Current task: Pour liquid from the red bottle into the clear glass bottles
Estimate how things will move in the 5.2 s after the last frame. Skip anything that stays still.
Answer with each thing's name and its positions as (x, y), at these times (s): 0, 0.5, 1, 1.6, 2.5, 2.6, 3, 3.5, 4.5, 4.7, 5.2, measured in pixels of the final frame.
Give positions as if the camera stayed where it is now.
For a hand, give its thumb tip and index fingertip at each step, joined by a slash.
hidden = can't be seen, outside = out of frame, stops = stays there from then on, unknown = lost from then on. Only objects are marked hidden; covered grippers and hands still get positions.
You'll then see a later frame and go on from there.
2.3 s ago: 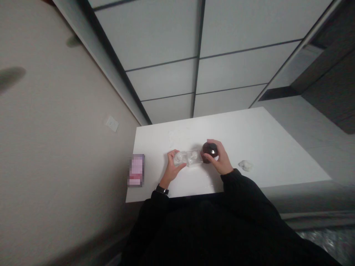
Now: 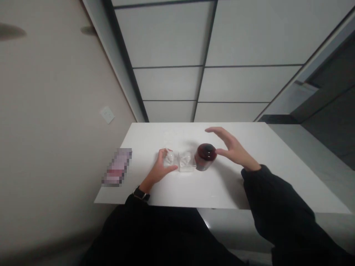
white pump dispenser head: (169, 157) (166, 150) (170, 136) (167, 137) (170, 136) (170, 138) (172, 135) stops
left hand: (177, 167)/(170, 153) (169, 154)/(161, 139) (173, 132)/(171, 129) (169, 136)/(167, 135) (168, 135)/(173, 134) (168, 136)/(174, 135) (190, 167)/(190, 147) (192, 170)/(190, 153) (189, 170)/(191, 154) (189, 169)/(190, 153) (188, 170)/(185, 155)
right hand: (215, 151)/(207, 131) (206, 163)/(201, 143) stops

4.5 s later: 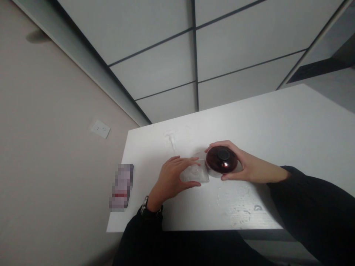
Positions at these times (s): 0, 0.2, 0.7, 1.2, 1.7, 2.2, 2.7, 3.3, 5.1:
square clear glass bottle: (185, 174) (185, 174) (185, 174) (185, 174) (185, 174) (185, 174) (185, 174) (185, 174) (175, 180)
white pump dispenser head: (195, 170) (195, 169) (193, 167) (192, 167) (191, 168) (195, 165) (180, 147) (184, 138) (182, 140)
left hand: (200, 185)/(199, 163) (200, 184)/(198, 162) (199, 184)/(192, 165) (199, 183)/(193, 157) (199, 183)/(191, 159) (202, 177)/(201, 155) (187, 146)/(185, 136) (189, 127)/(186, 122) (182, 190)/(166, 169)
right hand: (219, 180)/(208, 147) (219, 179)/(208, 147) (219, 180)/(209, 147) (219, 179)/(208, 146) (219, 179)/(209, 146) (220, 180)/(208, 146) (222, 181)/(208, 146) (238, 186)/(225, 133) unknown

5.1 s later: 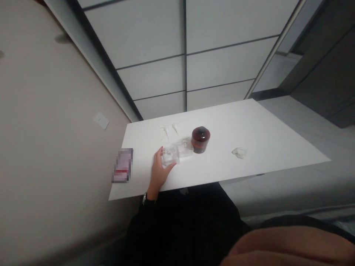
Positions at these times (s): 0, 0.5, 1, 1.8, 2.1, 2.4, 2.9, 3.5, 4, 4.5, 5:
dark red bottle: (200, 140) (200, 140) (200, 140) (202, 140) (213, 146) (218, 152) (219, 151) (215, 153) (212, 154) (207, 156) (207, 155)
small black bottle cap: (202, 130) (202, 130) (202, 130) (204, 131) (216, 139) (218, 141) (225, 146) (214, 145) (166, 158) (167, 163) (167, 163)
square clear glass bottle: (170, 155) (170, 155) (171, 156) (185, 167) stops
left hand: (174, 162)/(162, 147) (175, 162)/(163, 147) (175, 163)/(164, 149) (188, 177)/(178, 160) (186, 172)/(173, 154) (217, 155)/(229, 146) (219, 150)/(236, 144) (216, 146)/(219, 145) (169, 158)/(166, 156) (170, 164)/(167, 161) (170, 164)/(168, 161)

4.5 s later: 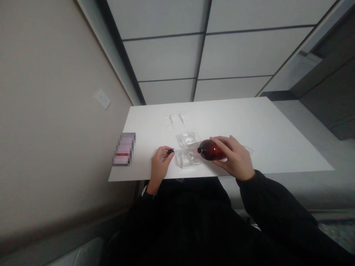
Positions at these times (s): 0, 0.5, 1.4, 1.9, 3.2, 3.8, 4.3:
dark red bottle: (214, 150) (213, 149) (213, 147) (214, 145) (217, 143) (218, 141) (218, 140)
right hand: (212, 154)/(210, 137) (213, 152)/(207, 139) (214, 150)/(203, 137) (213, 148)/(203, 136) (216, 146)/(204, 135) stops

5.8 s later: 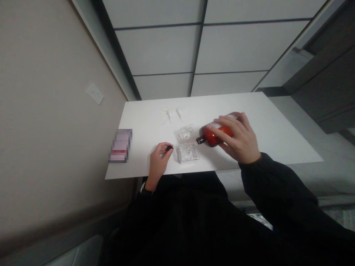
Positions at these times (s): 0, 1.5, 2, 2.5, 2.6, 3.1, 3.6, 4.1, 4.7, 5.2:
dark red bottle: (220, 131) (216, 134) (223, 127) (234, 130) (234, 130) (230, 130) (220, 125) (212, 121) (209, 120) (209, 118)
small black bottle cap: (169, 148) (169, 148) (168, 153) (168, 152) (164, 150) (159, 138) (162, 137) (162, 138) (160, 136) (157, 134)
square clear glass bottle: (187, 153) (187, 153) (187, 153) (181, 150) (177, 148) (172, 135) stops
left hand: (172, 149)/(170, 146) (172, 149)/(170, 146) (174, 152)/(173, 147) (180, 158)/(173, 143) (176, 155)/(170, 141) (169, 142)/(163, 127) (172, 141)/(167, 126) (170, 138)/(166, 126) unknown
right hand: (219, 135)/(206, 125) (213, 139)/(206, 124) (216, 135)/(222, 113) (224, 139)/(233, 116) (225, 139)/(234, 117) (221, 138)/(230, 118) (215, 132)/(219, 113) (209, 126)/(204, 112) (209, 125)/(200, 112) (211, 122)/(199, 113)

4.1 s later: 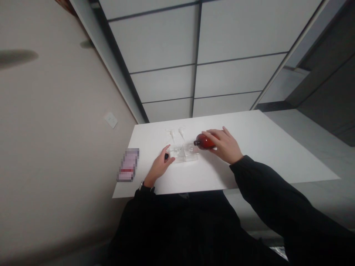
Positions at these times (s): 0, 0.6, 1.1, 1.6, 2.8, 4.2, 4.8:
dark red bottle: (210, 140) (208, 140) (207, 138) (208, 136) (210, 134) stops
right hand: (209, 145)/(202, 133) (208, 144)/(198, 133) (209, 142)/(197, 134) (208, 140)/(196, 133) (210, 137)/(199, 131) stops

